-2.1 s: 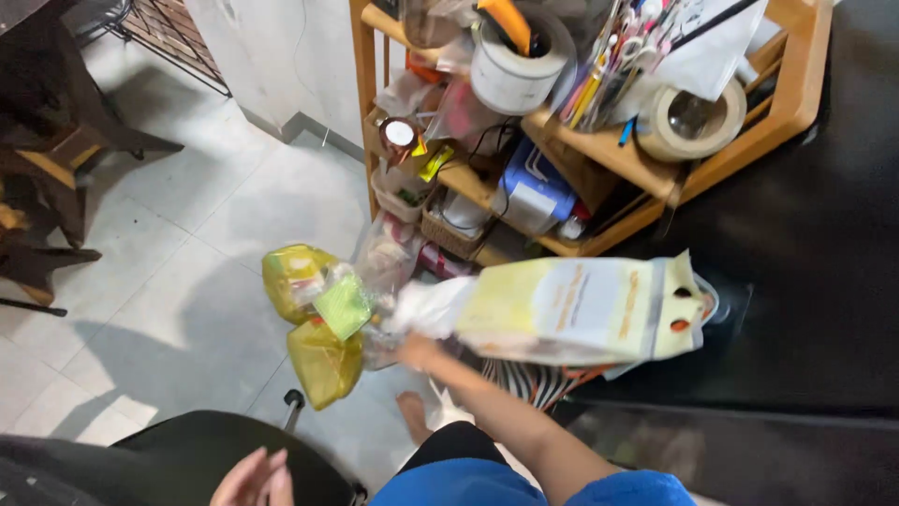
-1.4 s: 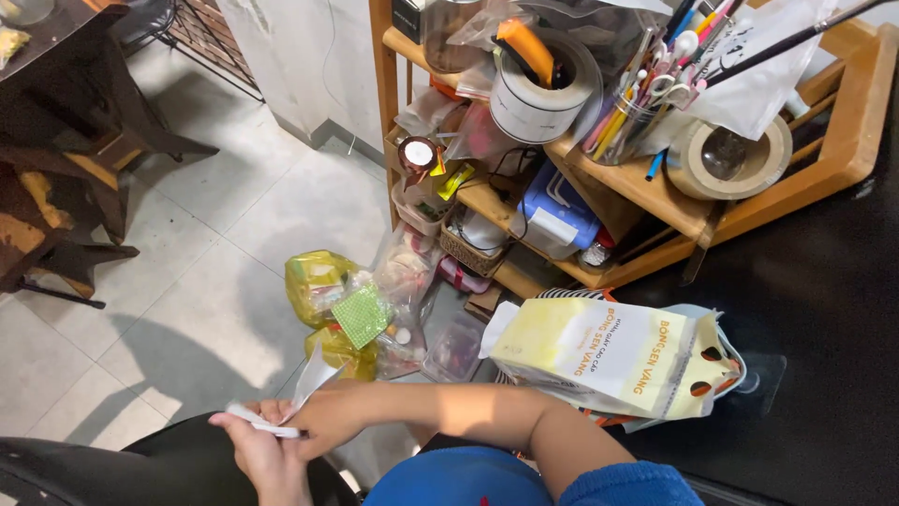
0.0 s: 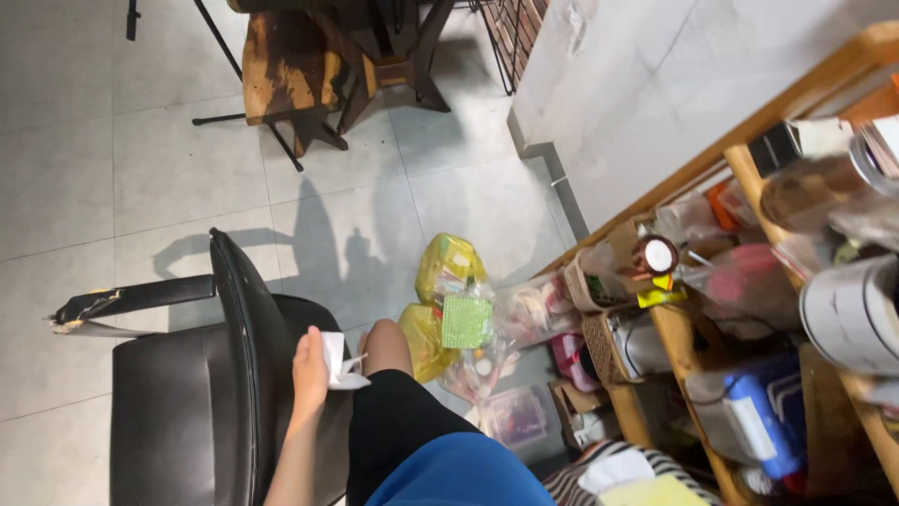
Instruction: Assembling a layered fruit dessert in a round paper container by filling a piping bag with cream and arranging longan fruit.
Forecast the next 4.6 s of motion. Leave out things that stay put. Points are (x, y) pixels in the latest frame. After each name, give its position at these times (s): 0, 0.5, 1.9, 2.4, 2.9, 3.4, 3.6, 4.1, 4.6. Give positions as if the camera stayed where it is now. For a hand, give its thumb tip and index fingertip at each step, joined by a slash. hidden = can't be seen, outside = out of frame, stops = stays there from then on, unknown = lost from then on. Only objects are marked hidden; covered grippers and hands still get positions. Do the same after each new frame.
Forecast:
white paper tissue: (340, 363) (417, 79) outside outside outside outside outside outside outside
left hand: (310, 329)/(327, 336) (434, 91)/(453, 75) outside outside outside outside outside outside outside

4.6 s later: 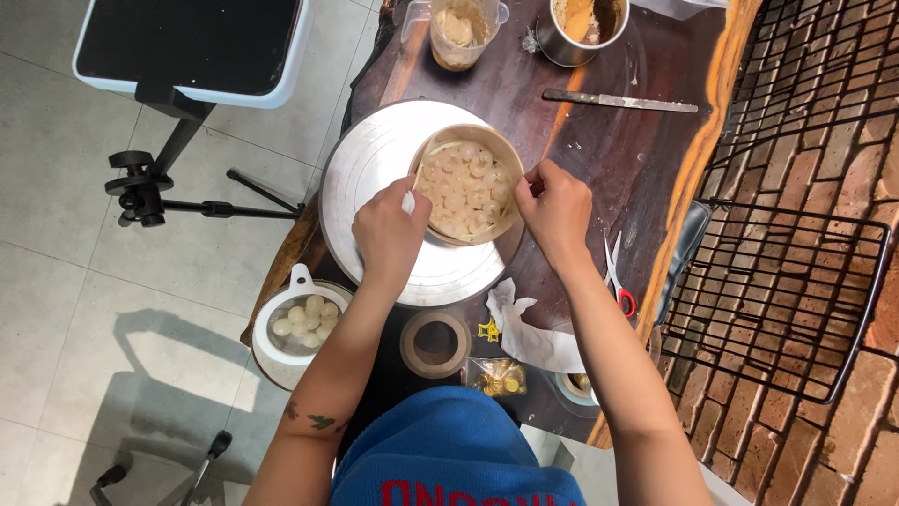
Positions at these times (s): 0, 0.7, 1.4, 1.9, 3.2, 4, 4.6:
white paper tissue: (409, 202) (428, 210) (565, 283) (557, 275) (548, 241) stops
cream-smeared clear plastic strip: (468, 180) (544, 163) (737, 317) (674, 258) (615, 193) stops
left hand: (418, 193)/(411, 179) (444, 199)/(442, 178) (633, 245)/(638, 240) (585, 253)/(590, 252) (430, 369)/(408, 342) (428, 354)/(419, 339) (427, 349)/(416, 337)
right hand: (524, 179)/(533, 181) (606, 186)/(614, 185) (884, 292)/(860, 285) (836, 189)/(772, 205) (477, 344)/(484, 313) (451, 356)/(452, 332) (452, 362)/(471, 324)

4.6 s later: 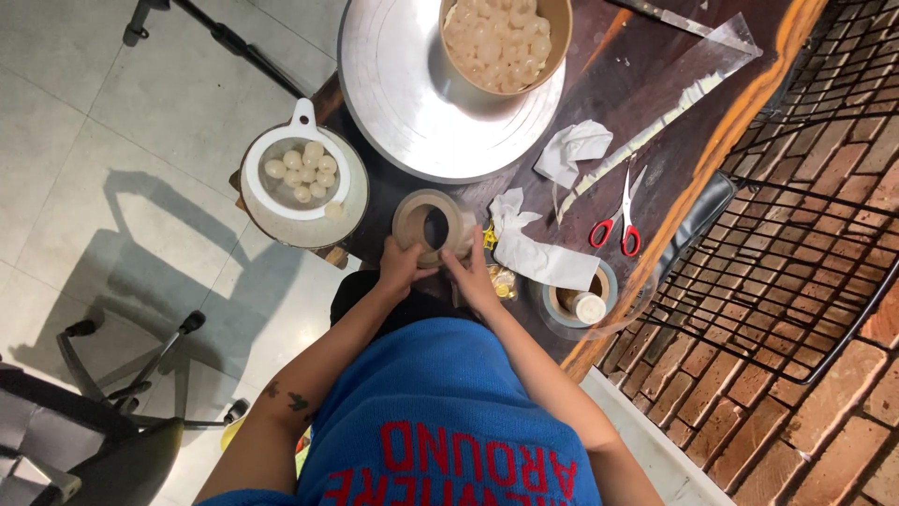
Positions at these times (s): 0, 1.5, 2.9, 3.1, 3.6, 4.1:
roll of clear plastic film: (430, 228) (472, 269) (427, 255) stops
left hand: (420, 244)/(412, 233) (445, 270)/(453, 250) (419, 233)/(418, 220) (387, 230)/(383, 225) (434, 306)/(436, 244) (470, 278)/(472, 271)
right hand: (444, 258)/(472, 228) (490, 259)/(489, 225) (504, 218)/(501, 222) (457, 230)/(474, 230) (472, 295)/(436, 275) (630, 216)/(638, 198)

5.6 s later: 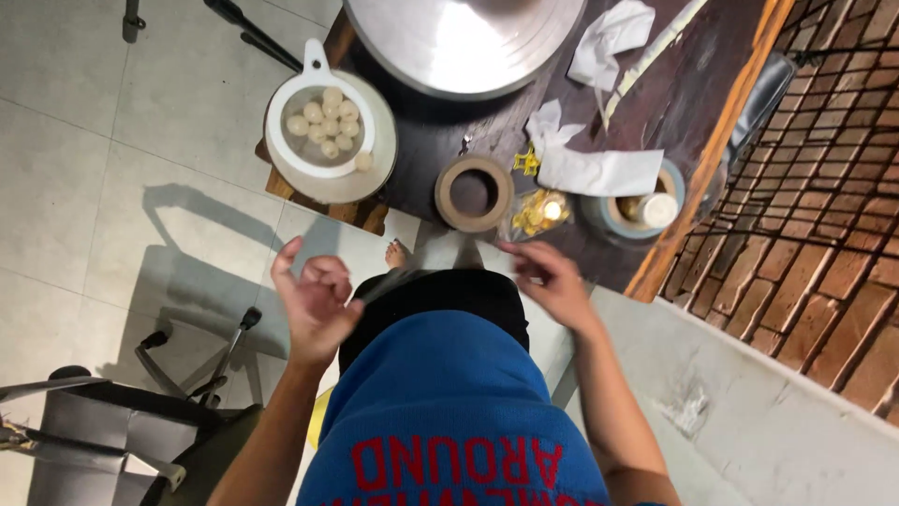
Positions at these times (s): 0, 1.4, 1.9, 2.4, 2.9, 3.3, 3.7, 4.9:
red-handled scissors: (528, 270) (652, 322) (617, 230) (634, 164) outside outside outside outside
left hand: (354, 299)/(297, 242) (576, 184)/(590, 176) (560, 185)/(578, 135) (415, 56)/outside outside outside outside (460, 8)/outside
right hand: (525, 280)/(513, 245) (664, 342)/(615, 319) (608, 240)/(619, 192) (615, 205)/(607, 196) outside outside outside outside

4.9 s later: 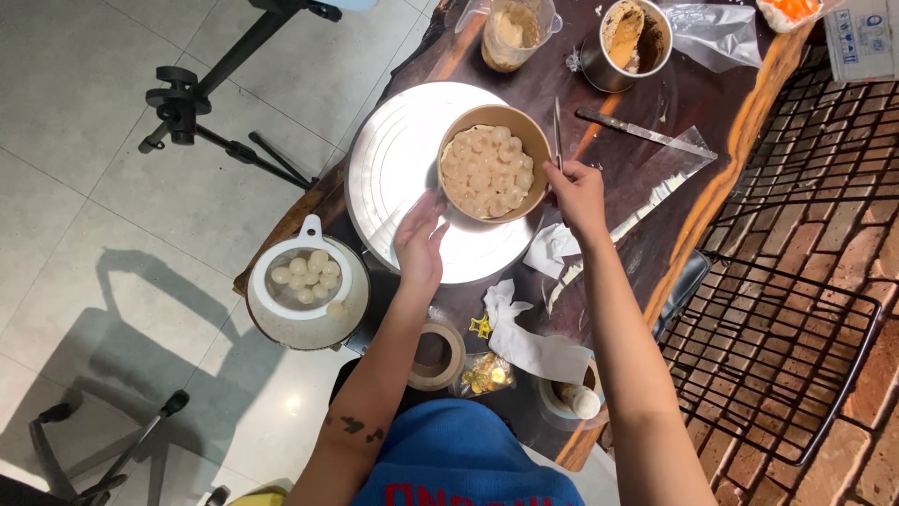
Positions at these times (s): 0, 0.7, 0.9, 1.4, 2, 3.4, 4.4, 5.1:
red-handled scissors: (558, 149) (550, 160) (548, 158) (547, 190) (511, 236) (482, 275) (484, 259) (452, 244)
left hand: (435, 217)/(427, 193) (417, 178)/(425, 135) (430, 194)/(434, 171) (446, 226)/(435, 208) (429, 243)/(416, 238) (435, 259)/(407, 237) (427, 275)/(409, 251) (413, 279)/(408, 273)
right hand: (547, 163)/(541, 174) (546, 171)/(545, 172) (542, 174)/(541, 178) (537, 204)/(534, 223) (501, 246)/(497, 265) (501, 291)/(488, 276) (457, 275)/(475, 253) (427, 255)/(440, 239)

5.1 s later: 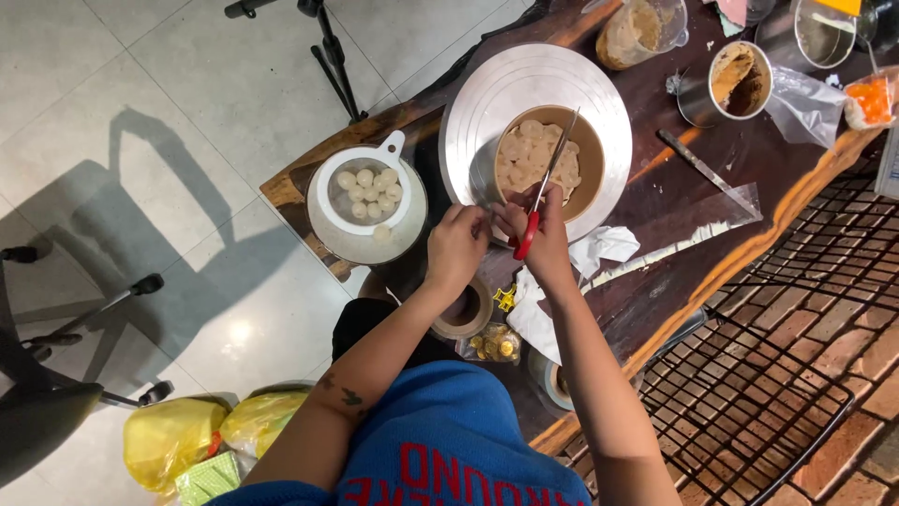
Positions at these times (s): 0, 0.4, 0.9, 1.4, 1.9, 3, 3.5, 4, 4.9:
red-handled scissors: (541, 201) (602, 286) (552, 222) (520, 221) (519, 220) (527, 242) (526, 261) stops
left hand: (484, 224)/(482, 217) (484, 220)/(483, 215) (488, 220)/(469, 213) (493, 226)/(477, 218) (493, 228)/(482, 214) (465, 222)/(462, 216) (473, 244)/(480, 211) (473, 246)/(484, 219) (471, 253)/(484, 224)
right hand: (514, 204)/(529, 193) (578, 291)/(582, 260) (543, 236)/(581, 239) (480, 238)/(543, 238) (480, 238)/(535, 236) (508, 268)/(547, 255) (515, 286)/(536, 283) stops

